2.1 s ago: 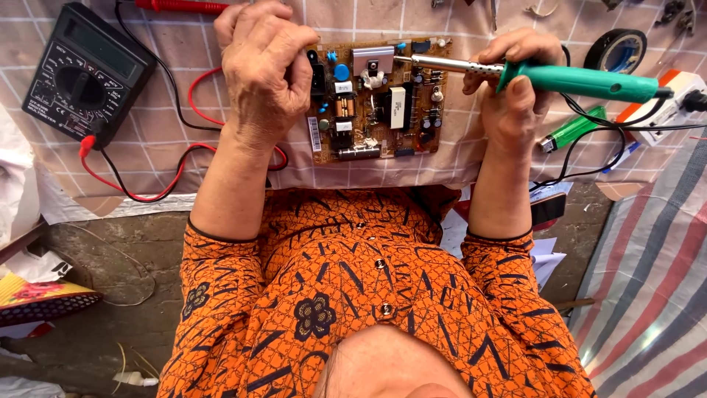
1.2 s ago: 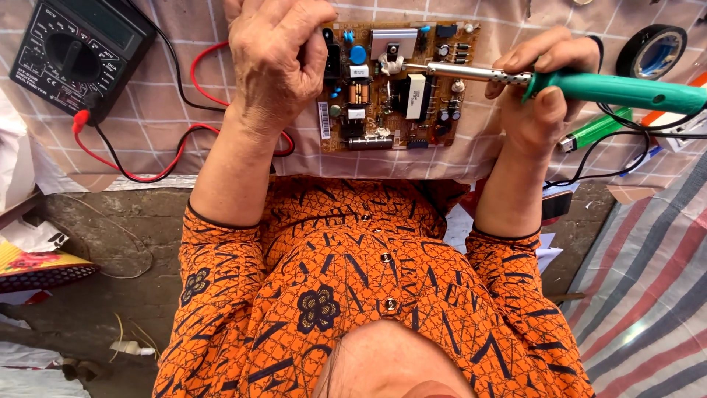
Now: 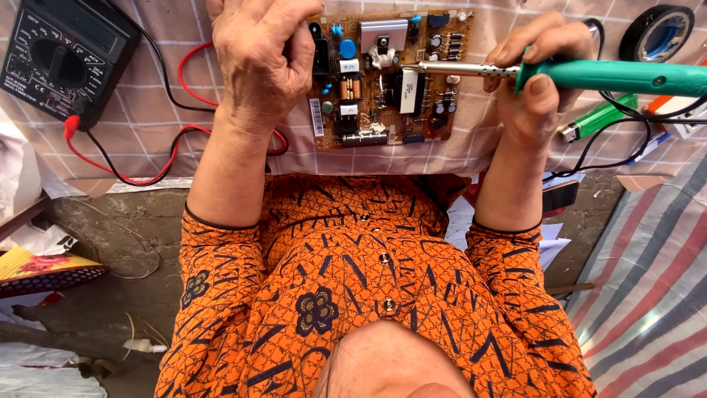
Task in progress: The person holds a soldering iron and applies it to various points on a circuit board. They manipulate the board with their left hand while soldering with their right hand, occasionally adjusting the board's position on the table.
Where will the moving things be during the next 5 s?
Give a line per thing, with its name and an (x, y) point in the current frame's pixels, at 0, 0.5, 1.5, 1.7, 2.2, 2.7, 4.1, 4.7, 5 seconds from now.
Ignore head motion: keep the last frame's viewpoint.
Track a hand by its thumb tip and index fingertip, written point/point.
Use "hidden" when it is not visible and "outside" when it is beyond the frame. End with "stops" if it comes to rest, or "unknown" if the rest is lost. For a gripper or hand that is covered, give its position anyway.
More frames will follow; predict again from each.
green-handled soldering iron: (544, 75) (547, 71) (537, 106) (504, 118) (517, 92) (598, 88) (603, 49) (602, 41) (623, 45)
left hand: (298, 22)/(316, 9) (295, 14)/(315, 6) (294, 12)/(288, 29) (293, 12)/(281, 33) (301, 15)/(286, 44) (296, 20)/(286, 37) outside (296, 1)/outside (297, 5)/(314, 1)
right hand: (540, 76)/(535, 56) (544, 73)/(537, 51) (515, 112)/(513, 85) (463, 118)/(468, 91) (487, 92)/(508, 66) (598, 83)/(594, 70) (610, 40)/(608, 25) (612, 37)/(593, 27) (636, 43)/(594, 38)

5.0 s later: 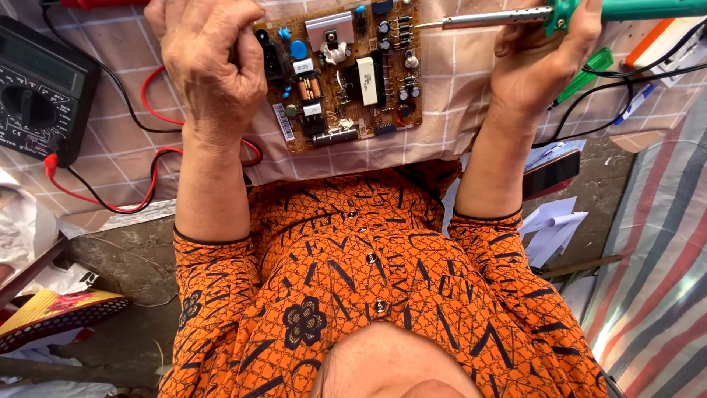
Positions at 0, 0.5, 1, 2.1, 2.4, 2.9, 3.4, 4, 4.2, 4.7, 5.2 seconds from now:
green-handled soldering iron: (579, 11) (565, 4) (569, 12) (585, 33) (568, 36) (564, 46) (562, 50) (569, 55) (570, 50) (588, 54) (578, 43)
brown circuit board: (341, 75) (341, 75) (341, 75) (341, 75) (341, 75) (341, 75) (341, 75) (341, 75) (341, 75) (350, 82) (356, 71)
left hand: (244, 26)/(260, 19) (240, 23)/(260, 18) (239, 31)/(255, 21) (242, 30)/(258, 19) (244, 27)/(260, 21) (240, 21)/(259, 17) (241, 21)/(259, 13) (242, 25)/(260, 17) (246, 23)/(259, 17) (320, 86)/(299, 36) (334, 129)/(287, 7)
right hand: (590, 6)/(549, 8) (572, 3)/outside (581, 6)/outside (608, 25)/(603, 5) (587, 32)/(586, 14) (574, 46)/(580, 29) (575, 46)/(578, 34) (585, 48)/(586, 38) (589, 42)/(587, 30) (607, 48)/(607, 31) (595, 39)/(594, 23)

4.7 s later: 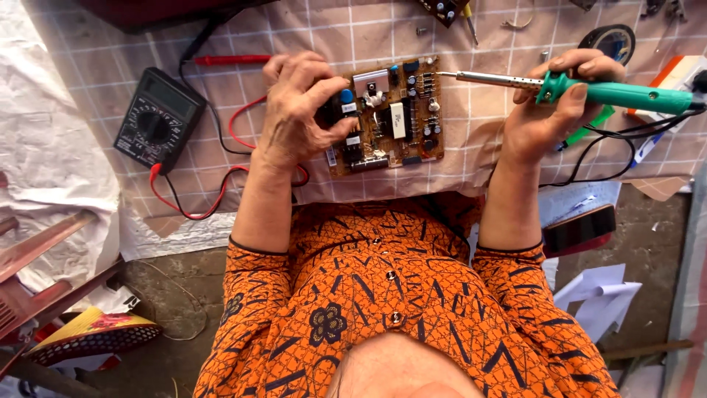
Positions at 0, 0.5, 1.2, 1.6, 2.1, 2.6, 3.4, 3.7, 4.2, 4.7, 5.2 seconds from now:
green-handled soldering iron: (569, 90) (566, 86) (557, 86) (572, 88) (564, 75) (562, 70) (567, 75) (562, 70) (558, 71) (550, 73) (551, 74)
brown circuit board: (382, 116) (387, 107) (373, 101) (373, 93) (380, 101) stops
left hand: (359, 117)/(346, 81) (367, 150)/(339, 61) (344, 170)/(325, 81) (342, 159)/(323, 84) (354, 161)/(329, 95) (358, 164)/(336, 94) (352, 163)/(339, 93) (357, 161)/(339, 93) stops
right hand: (580, 83)/(582, 73) (579, 83)/(577, 71) (570, 79)/(569, 70) (586, 81)/(583, 75) (576, 72)/(577, 63) (568, 62)/(568, 56) (577, 71)/(577, 60) (573, 65)/(567, 62) (568, 66)/(567, 60) (556, 67)/(562, 59) (555, 69)/(570, 60)

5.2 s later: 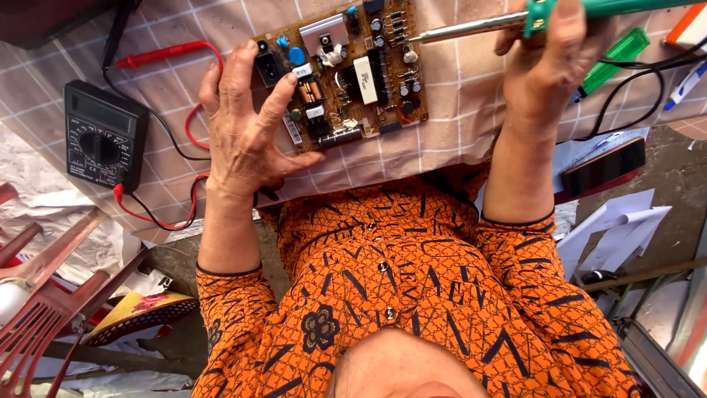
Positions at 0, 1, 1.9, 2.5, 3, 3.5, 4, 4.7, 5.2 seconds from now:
green-handled soldering iron: (557, 13) (424, 24) (595, 31) (560, 28) (554, 65) (582, 57) (567, 65) (551, 89) (498, 148)
right hand: (562, 6)/outside (548, 1)/outside (623, 24)/outside (585, 13)/(592, 5) (566, 69)/(569, 45) (600, 48)/(593, 42) (578, 63)/(580, 47) (551, 89)/(563, 70) (467, 152)/(471, 119)

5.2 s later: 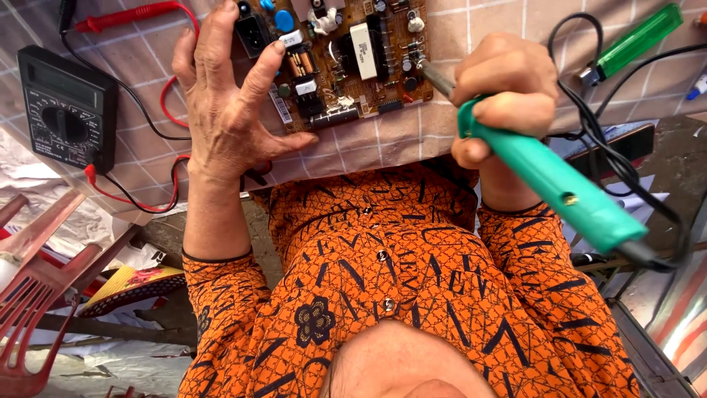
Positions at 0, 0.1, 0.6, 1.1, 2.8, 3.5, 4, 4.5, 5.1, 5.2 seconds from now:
green-handled soldering iron: (508, 146) (490, 146) (497, 158) (502, 178) (574, 68) (596, 85) (600, 83) (581, 107) (596, 90) (599, 86)
left hand: (328, 131)/(279, 45) (327, 129)/(279, 44) (326, 132)/(274, 49) (324, 135)/(294, 42) unknown
right hand: (473, 151)/(480, 111) (457, 156)/(461, 110) (476, 162)/(478, 98) (480, 176)/(489, 145) (599, 68)/(578, 47) (627, 83)/(602, 63) (632, 82)/(606, 66) (602, 115)/(592, 85) (629, 90)/(603, 71) (633, 86)/(604, 68)

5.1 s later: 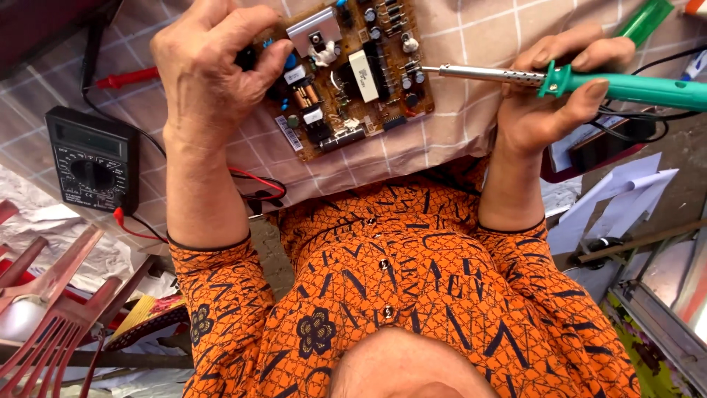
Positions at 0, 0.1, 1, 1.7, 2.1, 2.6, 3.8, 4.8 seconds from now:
green-handled soldering iron: (572, 83) (575, 78) (566, 59) (572, 67) (569, 77) (575, 108) outside (452, 165)
brown circuit board: (345, 74) (342, 75) (343, 75) (346, 77) (349, 79) (353, 96) (333, 83) (386, 124)
left hand: (285, 36)/(277, 15) (284, 36)/(275, 16) (279, 42)/(271, 11) (284, 45)/(261, 42) (287, 47)/(258, 49) (315, 86)/(281, 36) (262, 55)/(268, 33) (465, 141)/(477, 131)
right hand: (601, 79)/(578, 65) (604, 75)/(579, 63) (575, 63)/(606, 14) (586, 67)/(592, 49) (578, 78)/(588, 60) (576, 110)/(563, 93) outside outside

